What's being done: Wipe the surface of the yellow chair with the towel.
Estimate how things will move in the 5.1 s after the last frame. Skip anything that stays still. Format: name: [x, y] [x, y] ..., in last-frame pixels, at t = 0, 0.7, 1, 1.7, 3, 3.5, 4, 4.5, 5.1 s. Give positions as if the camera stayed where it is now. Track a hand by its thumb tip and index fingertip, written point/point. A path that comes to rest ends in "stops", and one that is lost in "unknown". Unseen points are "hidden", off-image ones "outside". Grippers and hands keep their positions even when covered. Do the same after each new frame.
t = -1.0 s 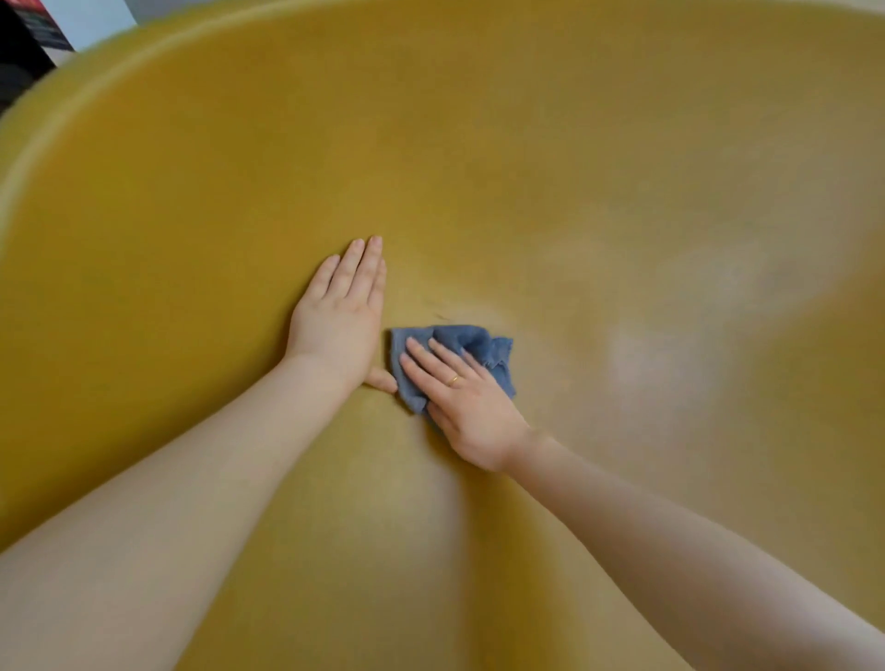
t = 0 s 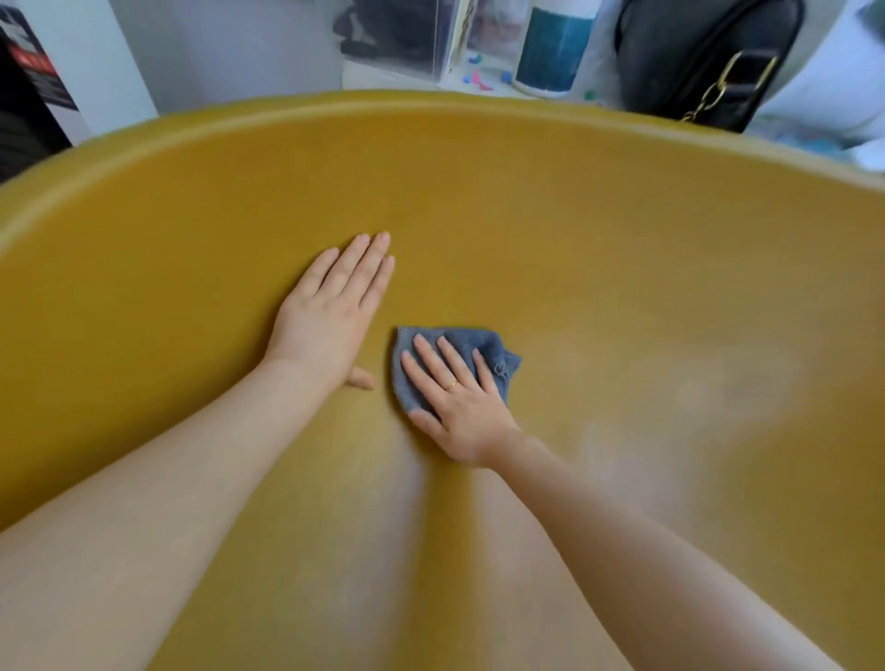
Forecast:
blue-gray towel: [451, 367] [494, 366] [546, 338] [571, 404] [681, 296] outside [766, 227] outside [643, 567]
left hand: [382, 371]/[386, 242] [414, 375]/[428, 249] [456, 367]/[502, 251] [488, 366]/[527, 253] [545, 364]/[621, 291] [638, 372]/[677, 264] [629, 363]/[659, 248] [642, 450]/[644, 357] [567, 557]/[540, 471]
right hand: [410, 407]/[403, 352] [445, 394]/[453, 348] [502, 367]/[500, 325] [536, 437]/[519, 386] [626, 327]/[632, 281] [876, 286]/outside [703, 258]/[723, 199] outside [603, 573]/[581, 518]

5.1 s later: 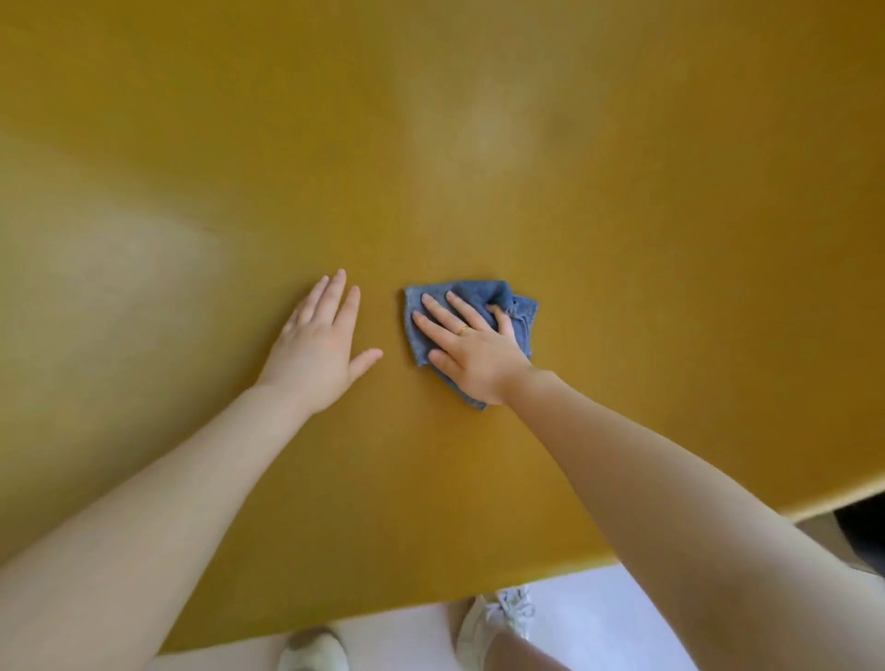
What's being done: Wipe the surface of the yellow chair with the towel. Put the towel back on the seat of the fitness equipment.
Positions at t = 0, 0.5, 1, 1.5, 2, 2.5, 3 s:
blue-gray towel: [467, 332] [451, 565] hidden hidden hidden hidden hidden
left hand: [385, 340]/[355, 273] [335, 543]/[350, 473] unknown
right hand: [429, 346]/[414, 306] [422, 580]/[408, 553] unknown

